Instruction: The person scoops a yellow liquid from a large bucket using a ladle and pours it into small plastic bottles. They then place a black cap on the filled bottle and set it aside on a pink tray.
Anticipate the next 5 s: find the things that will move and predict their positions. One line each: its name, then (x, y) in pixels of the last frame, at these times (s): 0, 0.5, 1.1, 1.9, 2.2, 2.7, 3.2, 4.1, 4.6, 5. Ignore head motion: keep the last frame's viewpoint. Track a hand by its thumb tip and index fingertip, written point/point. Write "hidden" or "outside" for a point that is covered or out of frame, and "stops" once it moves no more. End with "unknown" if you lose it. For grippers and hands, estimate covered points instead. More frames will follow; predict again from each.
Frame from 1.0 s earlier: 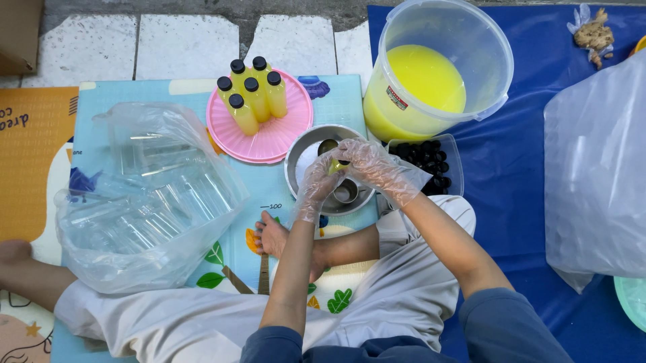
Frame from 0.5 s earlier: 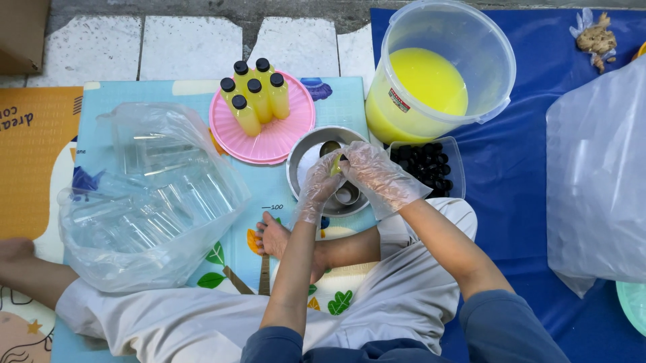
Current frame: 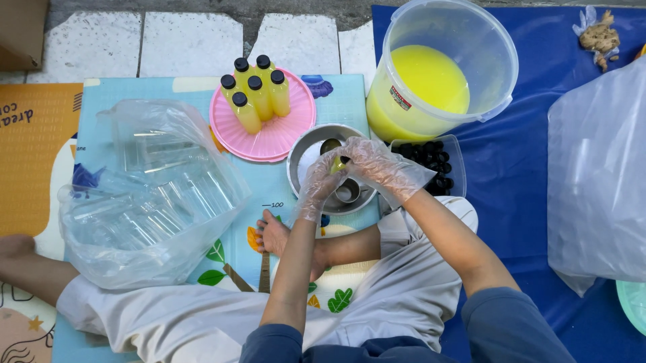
small bottle of yellow liquid with black cap: (337, 164) (338, 167) (339, 170) (339, 171) (341, 169) (338, 166) (348, 157) (345, 150) (340, 143) (335, 137)
left hand: (350, 165)/(342, 150) (354, 159)/(345, 147) (352, 150)/(351, 154) (349, 161)/(341, 153) (347, 156)/(342, 151) (351, 173)/(332, 150) (369, 174)/(346, 153) (359, 167)/(345, 152) (347, 158)/(334, 149) (344, 150)/(332, 142)
right hand: (338, 162)/(342, 149) (339, 167)/(343, 154) (333, 165)/(342, 157) (332, 158)/(351, 159) (332, 152)/(351, 156) (335, 152)/(355, 153) (353, 139)/(369, 145) (347, 131)/(370, 136) (341, 115)/(363, 130) (331, 109)/(356, 123)

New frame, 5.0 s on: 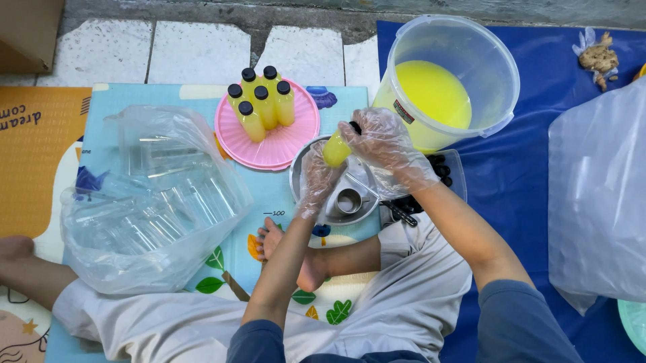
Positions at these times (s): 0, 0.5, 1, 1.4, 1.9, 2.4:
small bottle of yellow liquid with black cap: (339, 146) (320, 142) (279, 122) (276, 122) stops
left hand: (348, 159)/(336, 151) (336, 156)/(315, 141) (293, 152)/(249, 130) (281, 148)/(239, 122) (248, 141)/(214, 131) (140, 161)/(93, 176)
right hand: (337, 119)/(361, 133) (317, 132)/(324, 126) (283, 122)/(284, 115) (277, 118)/(274, 107) (254, 126)/(246, 116) (181, 201)/(172, 192)

